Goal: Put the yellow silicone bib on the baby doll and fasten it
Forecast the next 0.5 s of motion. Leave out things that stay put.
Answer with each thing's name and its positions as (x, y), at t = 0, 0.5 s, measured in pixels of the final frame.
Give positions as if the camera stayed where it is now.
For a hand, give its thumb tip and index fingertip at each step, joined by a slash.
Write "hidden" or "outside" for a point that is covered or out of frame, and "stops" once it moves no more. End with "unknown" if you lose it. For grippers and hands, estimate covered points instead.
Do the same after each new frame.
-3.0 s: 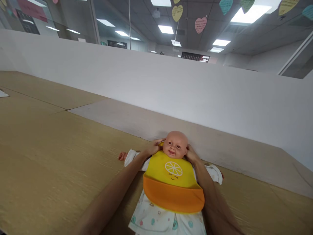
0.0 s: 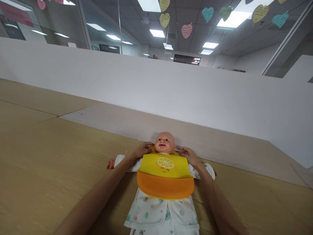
left hand: (153, 151)/(155, 147) (140, 161)/(150, 154)
right hand: (179, 153)/(177, 151) (184, 176)/(178, 160)

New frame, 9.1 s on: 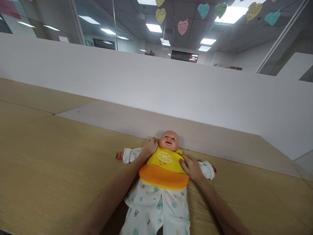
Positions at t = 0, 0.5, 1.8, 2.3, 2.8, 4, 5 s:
yellow silicone bib with orange pocket: (164, 166) (164, 167) (163, 171) stops
left hand: (156, 142)/(156, 142) (153, 142)/(153, 142) (154, 147)/(156, 142) (155, 148)/(158, 139) (152, 147)/(155, 137) stops
right hand: (181, 160)/(179, 159) (182, 150)/(181, 153) (179, 152)/(176, 142) (179, 151)/(177, 140) (184, 150)/(181, 145) (192, 141)/(195, 133) (181, 147)/(183, 152)

